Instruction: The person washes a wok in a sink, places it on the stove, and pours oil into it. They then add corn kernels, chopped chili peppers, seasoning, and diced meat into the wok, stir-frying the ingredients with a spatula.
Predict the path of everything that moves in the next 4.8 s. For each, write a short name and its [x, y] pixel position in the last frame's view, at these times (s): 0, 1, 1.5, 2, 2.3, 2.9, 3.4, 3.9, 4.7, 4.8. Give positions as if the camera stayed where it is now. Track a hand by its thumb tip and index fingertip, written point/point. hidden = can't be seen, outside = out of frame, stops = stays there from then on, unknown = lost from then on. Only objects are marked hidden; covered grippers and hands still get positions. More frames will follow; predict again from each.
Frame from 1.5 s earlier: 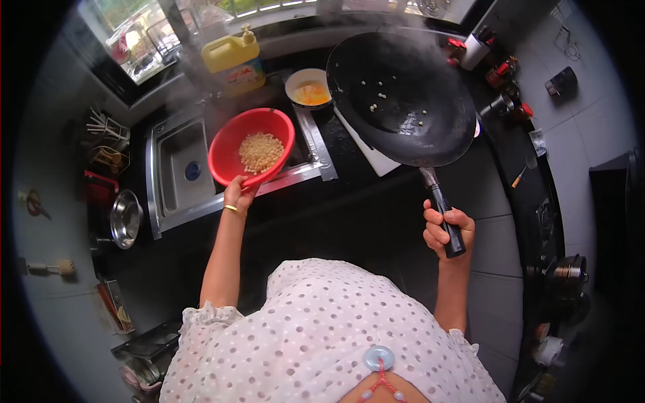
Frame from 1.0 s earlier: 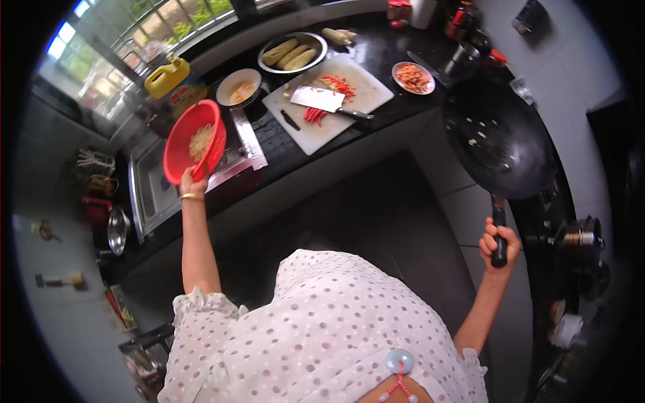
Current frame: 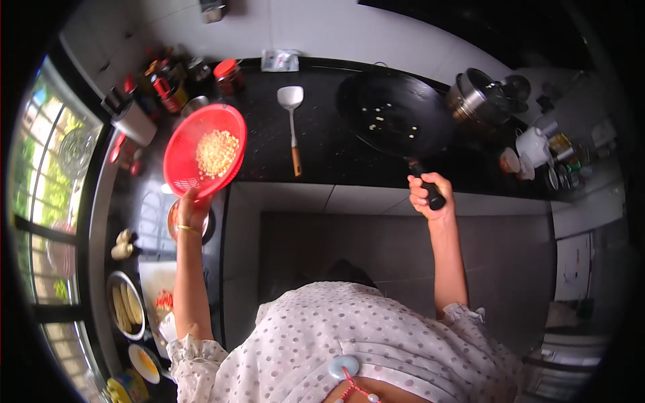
black wok: [395, 113] [400, 87] [391, 83] [398, 77] [398, 77] [404, 72] [411, 68] [413, 66] stops
red colander of corn kernels: [206, 151] [253, 129] stops
metal spatula with wooden handle: [292, 129] [295, 127] [299, 114] [416, 89] [432, 103] [418, 98] [398, 84] [417, 107] [402, 86] [399, 79]
left hand: [199, 187]/[202, 185] [304, 172]/[289, 165] [306, 147]/[299, 148] [427, 133]/[416, 117] [435, 155]/[432, 168] [433, 138]/[439, 146] [433, 136]/[437, 144] [432, 136]/[435, 145] [427, 138]/[433, 151] [420, 139]/[428, 152]
right hand: [426, 174]/[416, 178] [424, 138]/[415, 137] [425, 128]/[413, 135] [416, 106]/[415, 112] [464, 114]/[461, 116] [447, 102]/[442, 102] [430, 98]/[424, 96] [452, 107]/[446, 108] [436, 100]/[430, 96] [437, 95]/[431, 90]

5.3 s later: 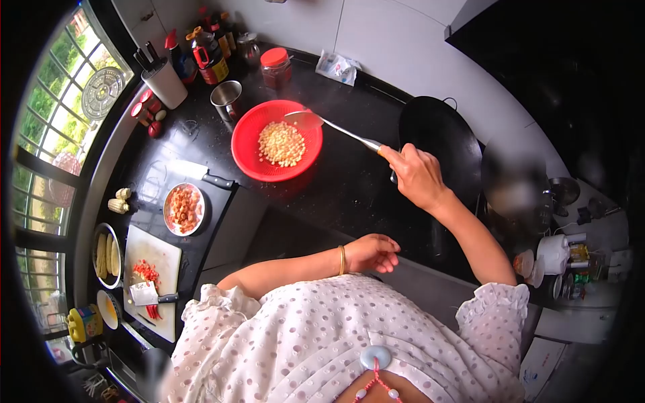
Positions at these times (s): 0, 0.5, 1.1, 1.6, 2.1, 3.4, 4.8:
black wok: [440, 149] [440, 149] [484, 183] [450, 259] outside outside outside
metal spatula with wooden handle: [341, 129] [337, 146] [502, 175] [465, 233] [203, 377] [126, 383] [116, 372]
left hand: [396, 250]/[400, 251] [398, 259]/[399, 259] [454, 236]/[454, 244] [400, 324]/[402, 319] outside outside outside
right hand: [396, 165]/[386, 151] [393, 184]/[380, 166] [511, 223]/[517, 211] [486, 275]/[489, 265] [266, 390]/[248, 391] [100, 362]/[104, 357] [106, 364]/[104, 358]

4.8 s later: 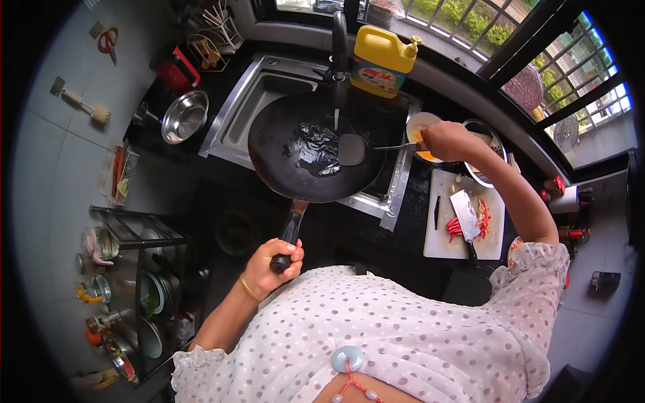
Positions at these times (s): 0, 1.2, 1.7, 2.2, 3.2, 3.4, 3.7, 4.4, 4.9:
black wok: [316, 147] [319, 147] [298, 148] [284, 141] [293, 195] [361, 243] [490, 305] [517, 376] [515, 382]
metal spatula with wooden handle: [387, 147] [372, 132] [398, 112] [349, 72] [447, 228] [460, 282] [499, 356] outside outside
left hand: [291, 248]/[301, 246] [316, 246]/[321, 243] [300, 245]/[309, 241] [315, 254]/[309, 246] [276, 328]/[287, 323] [319, 371]/[330, 363] [433, 393]/[438, 387] [514, 396]/[508, 399] [515, 398]/[510, 400]
right hand: [424, 146]/[433, 146] [409, 137]/[413, 135] [445, 139]/[446, 133] [392, 91]/[391, 82] [461, 285]/[467, 271] [465, 329]/[473, 317] [489, 379]/[493, 374] outside outside

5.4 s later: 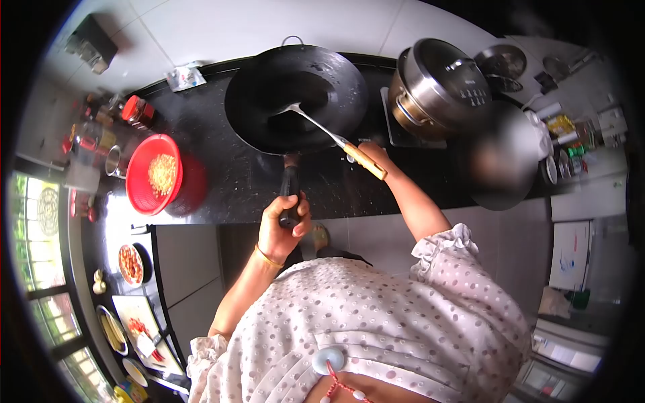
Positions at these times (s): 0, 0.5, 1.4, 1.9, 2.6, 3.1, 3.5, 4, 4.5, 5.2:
black wok: [296, 100] [294, 100] [294, 87] stops
metal spatula with wooden handle: [326, 131] [326, 131] [326, 131] [326, 131] [315, 122] [337, 125] [299, 91] [158, 209] [137, 395] [187, 138]
left hand: [293, 198]/[304, 198] [303, 193]/[315, 195] [259, 267]/[267, 263] [270, 313]/[273, 309] [241, 316]/[244, 313] [231, 312]/[234, 309] [233, 325]/[235, 323] [227, 370]/[227, 367] outside [188, 352]/[190, 349]
right hand: [356, 151]/[357, 158] [354, 160]/[358, 161] [349, 159]/[358, 157] [350, 159]/[362, 157] [363, 137]/[349, 155] [380, 131]/[370, 127] [341, 111]/[331, 103] [180, 258]/[156, 252] [134, 399]/[135, 401] [204, 208]/[205, 183]

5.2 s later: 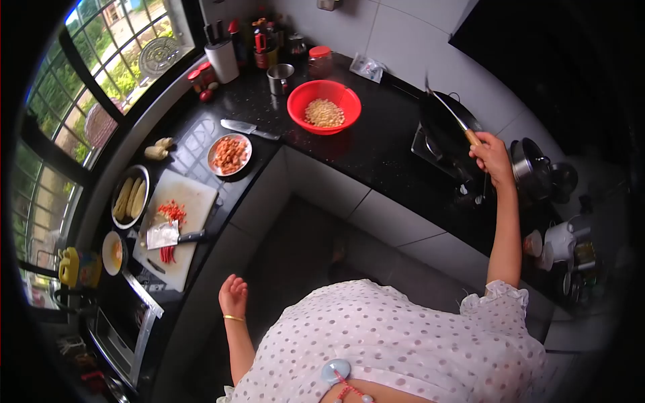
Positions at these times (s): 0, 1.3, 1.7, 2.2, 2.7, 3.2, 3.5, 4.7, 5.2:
metal spatula with wooden handle: [451, 113] [448, 122] [443, 114] [457, 121] [464, 143] [467, 159] [472, 167] stops
steel oil pot with spout: [296, 44] [296, 44] [296, 44] [297, 41] [294, 24] [297, 46] [275, 61] [247, 69] [272, 88]
left hand: [232, 277]/[235, 276] [296, 45]/[297, 48] [304, 45]/[305, 50] [294, 42]/[297, 45] [290, 27]/[294, 30] [283, 47]/[291, 53] [265, 64]/[271, 69] [235, 73]/[242, 75] [263, 95]/[272, 97]
right hand: [473, 149]/[473, 140] [454, 112]/[448, 116] [443, 99]/[437, 103] [454, 106]/[452, 109] [485, 144]/[483, 133] [490, 167]/[483, 166] [499, 159]/[497, 163] [331, 64]/[336, 60] [349, 115]/[344, 119]

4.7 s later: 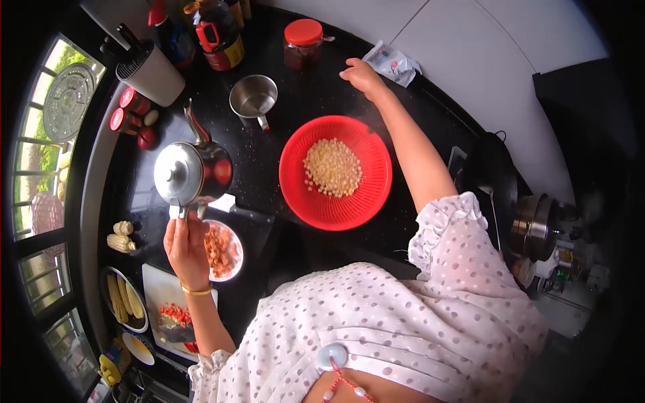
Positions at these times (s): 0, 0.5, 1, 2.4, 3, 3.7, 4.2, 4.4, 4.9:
red colander of corn kernels: [336, 172] [336, 174] [323, 155] stops
metal spatula with wooden handle: [496, 227] [496, 227] [496, 227] [498, 228] [491, 218] [456, 287] [190, 396] [190, 400] outside
steel oil pot with spout: [192, 171] [268, 262] [359, 301] [380, 231] stops
left hand: [179, 219]/[193, 216] [268, 312]/[281, 302] [352, 336]/[358, 334] [367, 319]/[363, 313] unknown
right hand: [342, 75]/[349, 61] [378, 209]/[370, 209] [390, 230]/[386, 220] [516, 289]/[511, 286] [518, 278]/[519, 271] [479, 398]/outside outside outside outside

